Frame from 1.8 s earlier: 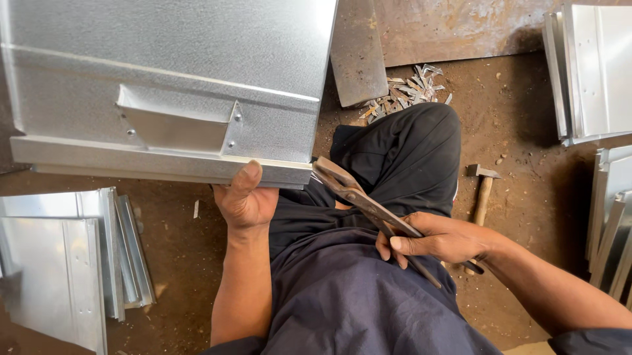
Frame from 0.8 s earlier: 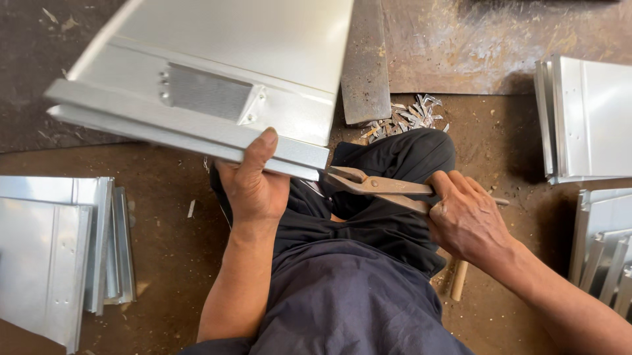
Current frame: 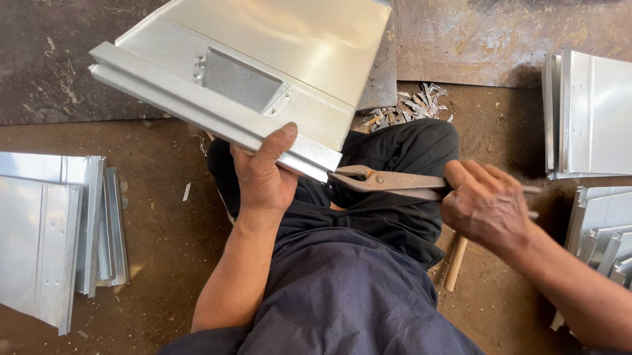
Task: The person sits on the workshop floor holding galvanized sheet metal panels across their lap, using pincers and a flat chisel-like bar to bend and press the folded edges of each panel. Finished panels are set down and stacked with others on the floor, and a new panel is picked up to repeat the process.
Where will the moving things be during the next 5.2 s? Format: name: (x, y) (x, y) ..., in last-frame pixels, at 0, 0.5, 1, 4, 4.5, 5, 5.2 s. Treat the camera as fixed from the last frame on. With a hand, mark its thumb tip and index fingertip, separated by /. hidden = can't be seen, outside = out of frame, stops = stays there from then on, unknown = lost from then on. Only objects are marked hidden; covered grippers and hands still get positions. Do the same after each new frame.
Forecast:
long iron pincers: (407, 183) (395, 193) (373, 210) (376, 129) stops
galvanized panel with riveted handle: (252, 69) (226, 65) (211, 74) hidden hidden hidden hidden
galvanized panel with riveted handle: (36, 248) (36, 248) (36, 248) (36, 248) outside outside (39, 36)
left hand: (290, 135)/(276, 104) (280, 140)/(263, 103) (287, 146)/(269, 111) (70, 200)/(39, 179) (14, 232)/outside outside (124, 192)/(97, 212)
right hand: (452, 190)/(461, 194) (416, 216)/(439, 222) (397, 234)/(401, 229) unknown

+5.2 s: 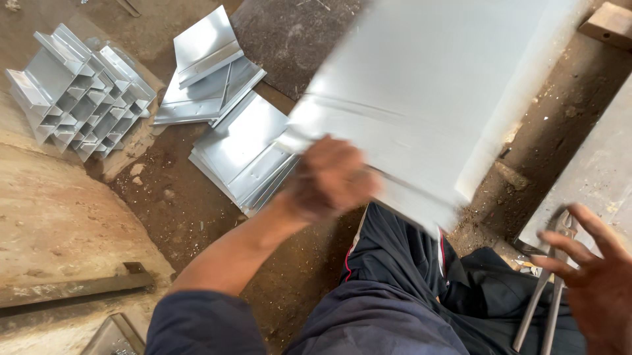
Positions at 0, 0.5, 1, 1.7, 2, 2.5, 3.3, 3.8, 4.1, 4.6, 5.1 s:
long iron pincers: (553, 276) (553, 276) (553, 276) (595, 331) (515, 309) (503, 306) (520, 325) (512, 354) (509, 353) (512, 352) outside
galvanized panel with riveted handle: (425, 99) outside (510, 176) (502, 149) (534, 141) (533, 142) (519, 118) (508, 136) (497, 138) (480, 128) (491, 162)
left hand: (374, 185)/(350, 184) (498, 219)/(494, 164) (435, 219)/(457, 199) (435, 177)/(455, 157) (457, 169)/(486, 148) (455, 173)/(478, 152) (456, 172)/(477, 143) (461, 207)/(468, 164) (461, 220)/(463, 179) (460, 197)/(472, 170) (455, 216)/(463, 176)
right hand: (615, 236)/(579, 216) outside (565, 263)/(580, 258) (536, 332)/(522, 348) (507, 341)/(504, 339) (493, 329)/(501, 342) outside outside outside outside outside

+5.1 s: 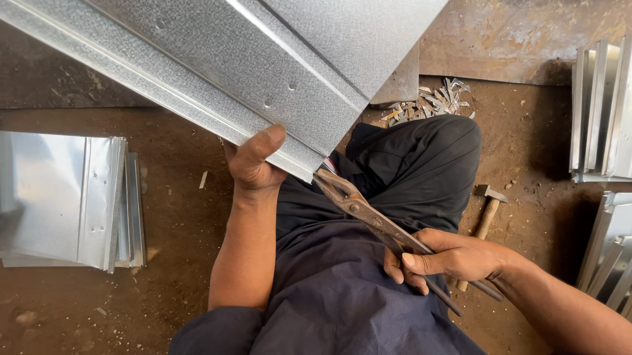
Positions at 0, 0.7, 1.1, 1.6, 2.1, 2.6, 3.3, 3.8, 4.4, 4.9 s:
long iron pincers: (387, 229) (418, 232) (374, 207) (365, 205) (361, 196) (412, 144) hidden hidden (430, 145) (425, 204)
galvanized panel with riveted handle: (257, 54) (331, 94) (257, 35) (267, 40) (290, 31) (188, 3) (338, 75) (314, 57) (245, 58) (243, 52)
left hand: (279, 135)/(257, 85) (308, 189)/(301, 134) (250, 95)/(252, 52) (258, 106)/(257, 62) (248, 101)/(265, 48) (280, 106)/(254, 69) (291, 127)/(343, 131) (312, 143)/(306, 102) (290, 152)/(279, 112) (317, 158)/(308, 120)
right hand: (401, 259)/(401, 281) (439, 251)/(472, 270) (396, 243)/(391, 237) (378, 236)/(372, 229) (361, 213)/(354, 199) (402, 156)/(408, 160) (421, 116)/(412, 101) (403, 113)/(392, 101) (419, 163)/(421, 160) (436, 230)/(442, 239)

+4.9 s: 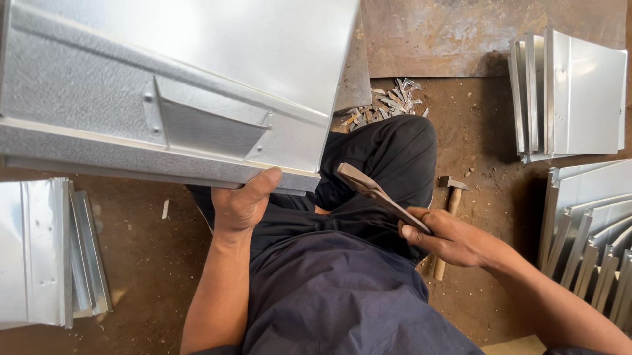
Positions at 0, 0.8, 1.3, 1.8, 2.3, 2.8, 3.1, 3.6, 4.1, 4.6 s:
long iron pincers: (390, 204) (380, 200) (377, 199) (378, 184) (362, 219) (361, 222) (358, 225) (380, 182) (391, 179) (405, 161)
galvanized panel with riveted handle: (178, 79) (184, 100) (181, 103) (188, 89) (149, 66) (153, 72) (153, 70) (170, 64) (200, 80) (240, 83)
left hand: (274, 177)/(259, 140) (282, 189)/(271, 160) (285, 194)/(275, 164) (295, 178)/(286, 155) (230, 168)/(206, 128) (233, 171)/(210, 129) (233, 170)/(214, 131) (243, 142)/(201, 100) (251, 147)/(222, 109) (263, 151)/(243, 113)
right hand: (403, 229)/(411, 236) (400, 218)/(432, 229) (399, 217)/(430, 224) (411, 210)/(441, 213) (367, 247)/(372, 266) (365, 247)/(374, 265) (360, 252)/(384, 271) (402, 200)/(425, 200) (419, 188)/(437, 197) (439, 149)/(452, 147)

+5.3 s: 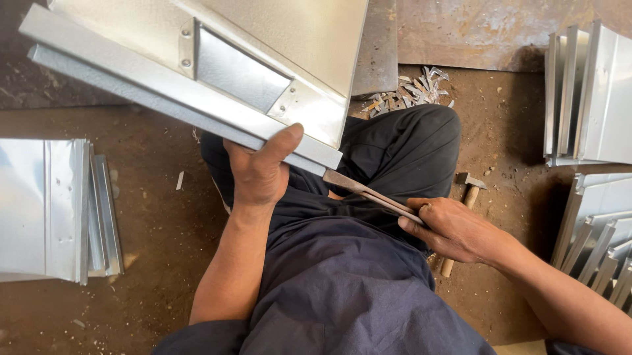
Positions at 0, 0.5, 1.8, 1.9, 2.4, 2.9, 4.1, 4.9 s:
long iron pincers: (380, 199) (384, 178) (398, 110) stops
galvanized panel with riveted handle: (217, 64) (248, 75) outside outside outside hidden hidden hidden
galvanized panel with folded edge: (41, 209) (41, 209) (41, 209) (41, 209) (41, 209) (41, 209) (41, 209) (61, 198)
left hand: (295, 136)/(278, 101) (330, 141)/(324, 135) (295, 91)/(288, 53) (377, 70)/(417, 10) outside (295, 111)/(303, 85) (34, 214)/(4, 208) (72, 220)/(81, 204)
right hand: (398, 221)/(424, 228) (414, 198)/(455, 206) (457, 180)/(483, 168) (532, 156)/(537, 121) outside unknown

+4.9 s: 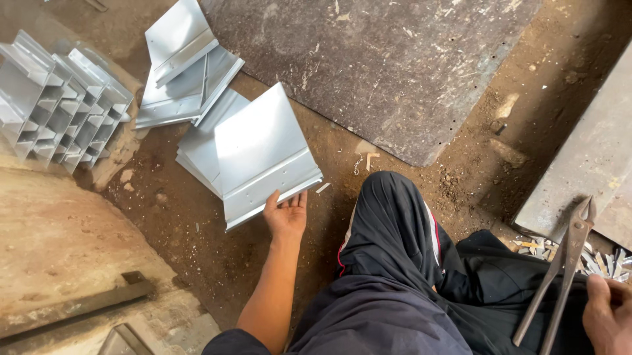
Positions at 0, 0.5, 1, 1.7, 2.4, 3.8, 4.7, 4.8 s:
long iron pincers: (563, 268) (561, 256) outside (514, 304) (502, 301) (495, 334) outside outside
galvanized panel with folded edge: (265, 158) (257, 155) (362, 80) (534, 127) (562, 135) (435, 124) (468, 165) (473, 170)
left hand: (272, 178)/(278, 171) (264, 171)/(268, 155) (359, 157)/(366, 119) (439, 154)/(479, 119) (430, 156)/(481, 120) (442, 207)/(460, 180) (432, 231)/(448, 190) (432, 242)/(445, 198)
right hand: (589, 257)/(594, 271) (521, 255)/(547, 269) (570, 310)/(552, 319) (499, 333)/(496, 332) (489, 317)/(494, 322) outside outside outside

